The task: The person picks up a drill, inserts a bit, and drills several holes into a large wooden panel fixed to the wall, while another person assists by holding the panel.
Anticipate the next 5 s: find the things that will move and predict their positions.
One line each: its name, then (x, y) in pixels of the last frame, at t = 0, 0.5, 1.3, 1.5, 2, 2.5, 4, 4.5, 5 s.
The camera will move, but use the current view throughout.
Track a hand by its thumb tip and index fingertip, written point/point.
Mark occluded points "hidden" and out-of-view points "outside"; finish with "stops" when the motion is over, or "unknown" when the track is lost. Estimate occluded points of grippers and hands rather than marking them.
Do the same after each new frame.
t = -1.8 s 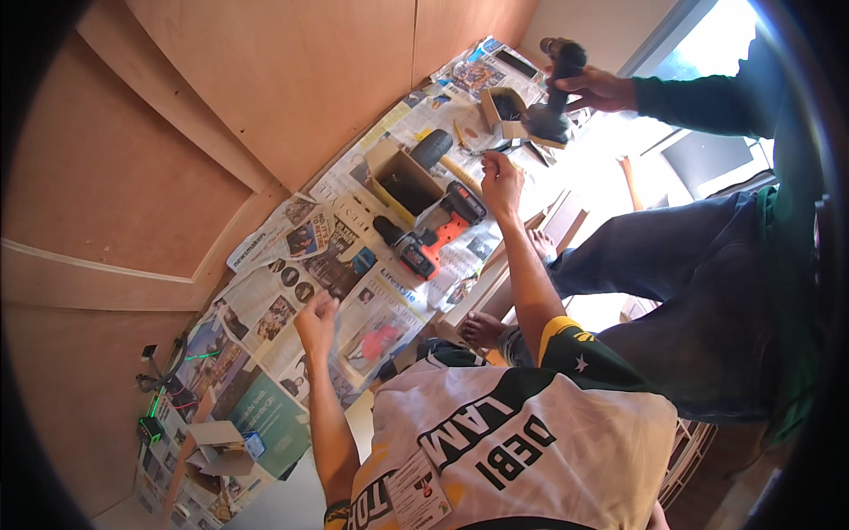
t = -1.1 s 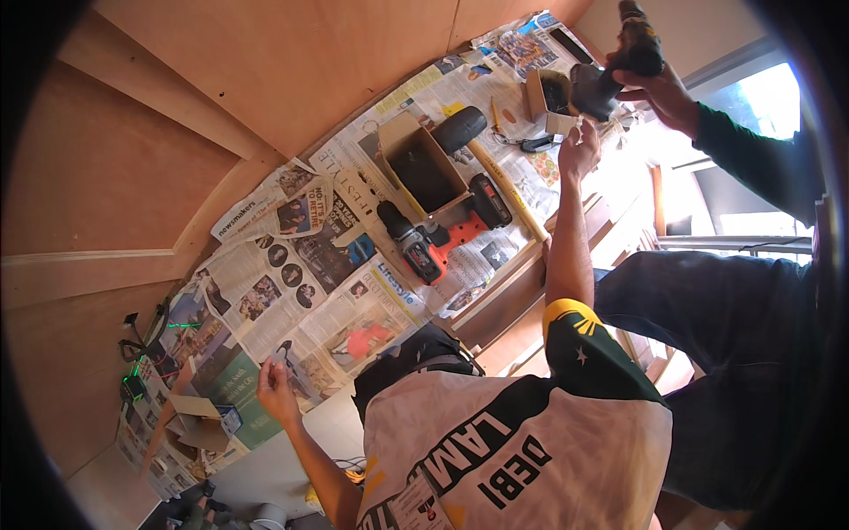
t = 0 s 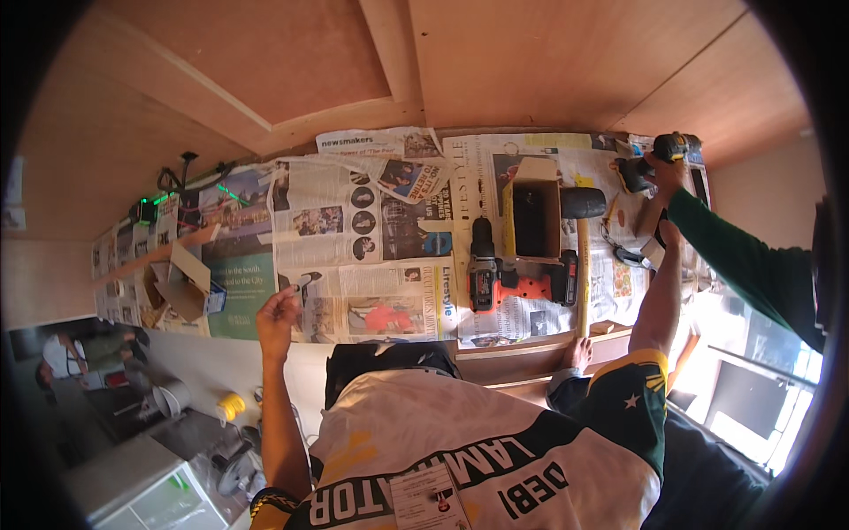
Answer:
orange and black cordless drill: (507, 281) (507, 281) (507, 281) (507, 281) (507, 281) (507, 281) (507, 281) (495, 281) (470, 280)
left hand: (296, 302)/(293, 291) (284, 293)/(281, 284) (520, 213)/(516, 216) (530, 215)/(526, 218) (524, 222)/(523, 219) (518, 194)/(515, 193) (337, 230)/(336, 222) (360, 230)/(357, 223) (357, 190)/(364, 191)
right hand: (648, 148)/(650, 140) (647, 168)/(645, 162) (629, 175)/(628, 171) (640, 205)/(643, 200) (626, 262)/(627, 257) (511, 201)/(516, 191) (606, 274)/(614, 261) (518, 287)/(512, 260) (465, 302)/(481, 259)

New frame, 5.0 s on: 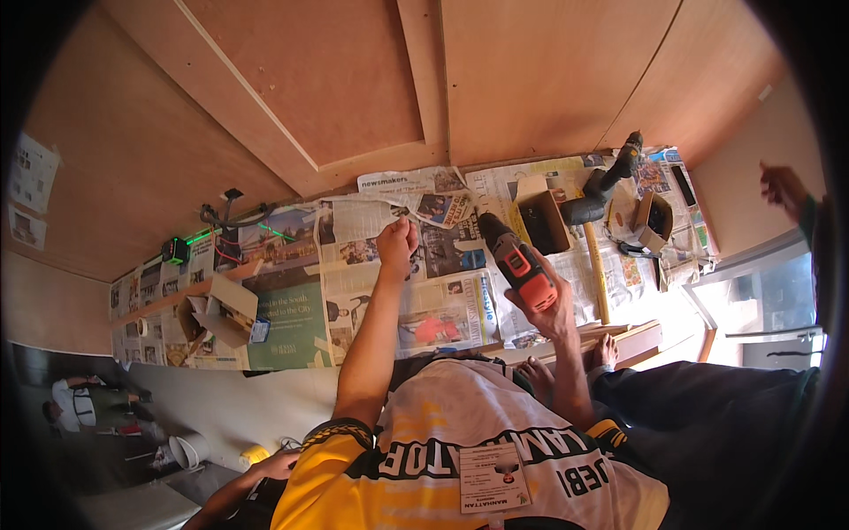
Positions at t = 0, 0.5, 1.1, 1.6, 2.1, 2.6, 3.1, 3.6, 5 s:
orange and black cordless drill: (520, 268) (517, 283) (487, 269) (483, 253) (470, 239) stops
black screw: hidden (445, 182) (438, 185) (466, 168) (456, 144) (458, 144) (456, 144) (458, 144) (463, 155)
left hand: (404, 220)/(410, 221) (422, 164)/(430, 162) (429, 168)/(436, 170) (465, 153)/(470, 159) (458, 142)/(465, 149) (460, 142)/(466, 151) (460, 141)/(466, 150) (460, 141)/(466, 150) (482, 206)/(470, 215)
right hand: (514, 294)/(523, 256) (495, 295)/(501, 284) (467, 281)/(467, 268) (463, 260)/(457, 257) (448, 244)/(442, 243) (449, 243)/(450, 230) (448, 243)/(449, 229) (448, 242)/(449, 227) (446, 252)/(430, 244)

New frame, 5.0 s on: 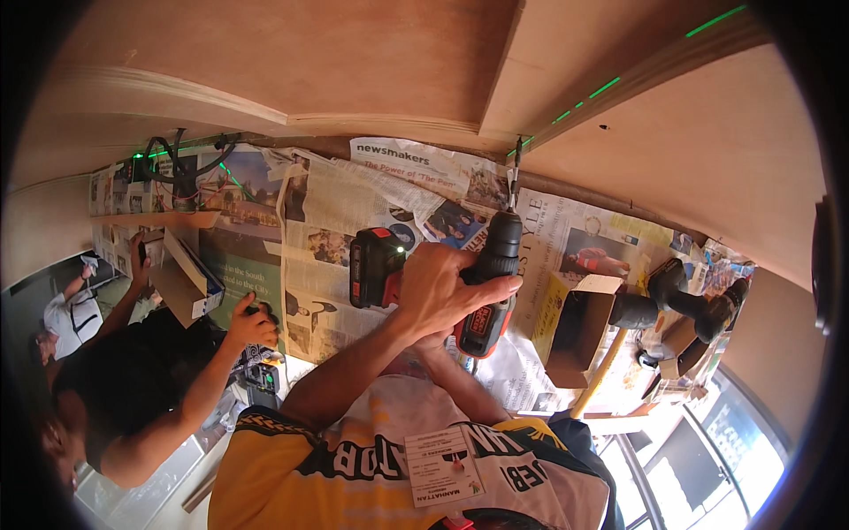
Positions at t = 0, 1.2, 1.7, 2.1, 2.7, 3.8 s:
orange and black cordless drill: (475, 294) (489, 329) (520, 355) (525, 375) (487, 388) (550, 422)
left hand: (508, 288)/(487, 277) (491, 137)/(463, 132) (479, 132)/(461, 123) (382, 261)/(383, 249) (405, 260)/(402, 254) (607, 181)/(633, 210)
right hand: (436, 296)/(422, 267) (459, 336)/(470, 297) (493, 364)/(503, 323) (490, 383)/(506, 341) (456, 399)/(466, 390) (504, 413)/(516, 405)

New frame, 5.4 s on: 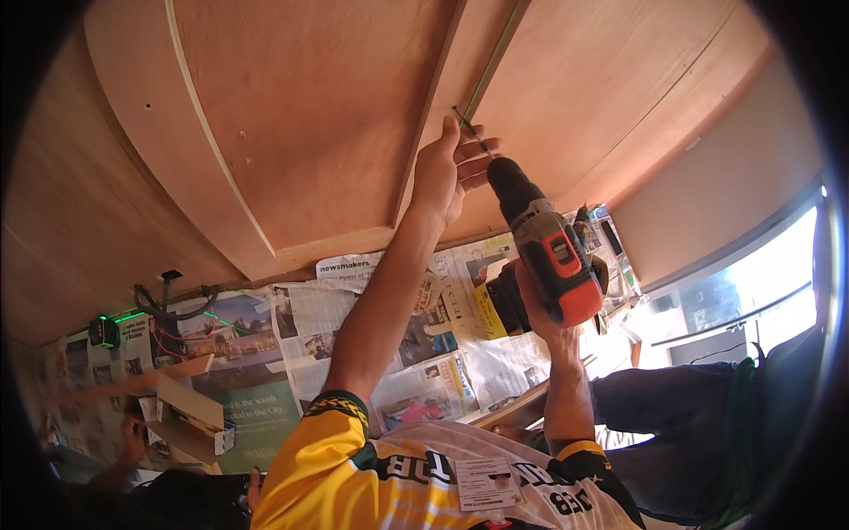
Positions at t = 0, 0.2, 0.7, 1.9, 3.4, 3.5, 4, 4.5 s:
orange and black cordless drill: (547, 254) (546, 249) (552, 238) (535, 216) (548, 237) (552, 243) (495, 348) (486, 364)
left hand: (454, 123)/(476, 134) (419, 152)/(403, 139) (428, 162)/(421, 145) (423, 157)/(421, 146) (423, 158)/(421, 147) (426, 158)/(426, 147) (332, 312)/(328, 295) (444, 280)/(447, 260)
right hand: (519, 273)/(525, 257) (521, 274)/(527, 257) (535, 265)/(543, 253) (541, 224)/(552, 187) (537, 266)/(542, 250) (530, 263)/(542, 241) (463, 361)/(473, 343) (460, 379)/(464, 359)

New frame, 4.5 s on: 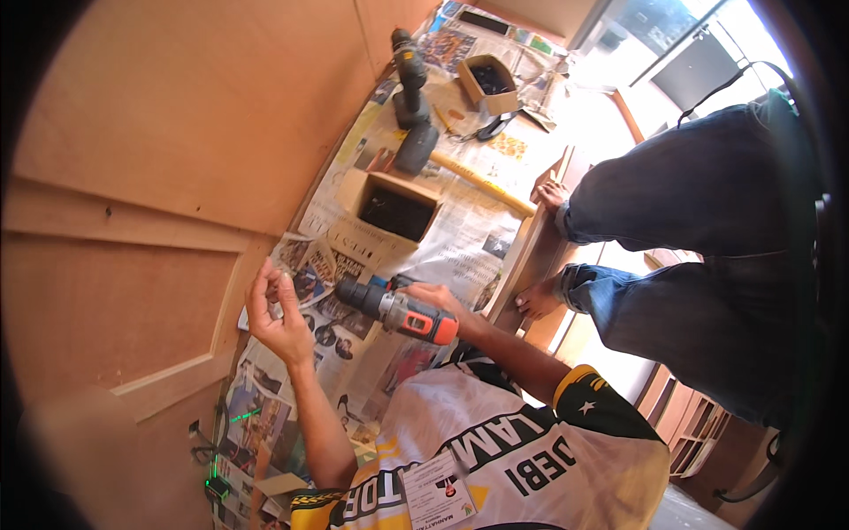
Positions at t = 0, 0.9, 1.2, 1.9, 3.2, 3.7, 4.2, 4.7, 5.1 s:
small white wall plug: hidden hidden hidden hidden hidden (147, 349) (99, 226) (100, 239) (94, 236)
left hand: (285, 279)/(270, 262) (341, 391)/(333, 386) (335, 400)/(327, 395) (277, 477)/(279, 476) (270, 506)/(263, 501) (143, 352)/(143, 353) (98, 225)/(95, 233) (95, 233)/(94, 245) (89, 235)/(87, 240)
right hand: (408, 321)/(397, 299) (467, 203)/(453, 181) (451, 167)/(438, 146) (378, 284)/(363, 247) (391, 271)/(390, 235) (378, 297)/(383, 262) (380, 300)/(382, 261) (376, 304)/(382, 265) (373, 307)/(383, 270)

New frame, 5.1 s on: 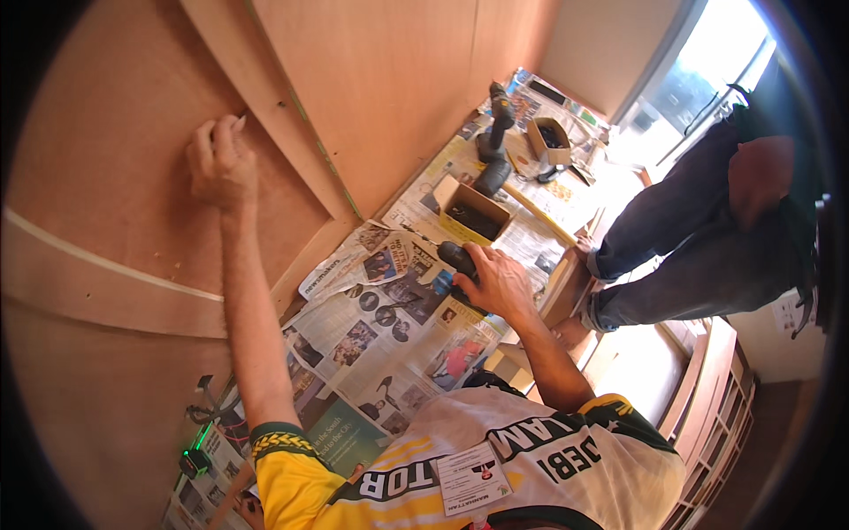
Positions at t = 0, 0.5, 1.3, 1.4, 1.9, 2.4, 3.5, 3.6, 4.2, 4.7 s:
left hand: (236, 117)/(234, 119) (225, 118)/(233, 114) (264, 471)/(254, 455) outside (388, 391)/(381, 384) (384, 387)/(375, 382) (372, 383)/(374, 382) (372, 383)/(374, 382) (372, 384)/(375, 382) (337, 305)/(339, 303)
right hand: (460, 277)/(473, 250) (455, 277)/(466, 249) (469, 260)/(471, 223) (471, 263)/(472, 228) (470, 246)/(473, 218) (464, 260)/(475, 242) (462, 266)/(476, 252) (462, 266)/(477, 254) (495, 248)/(485, 237) (456, 285)/(458, 269)

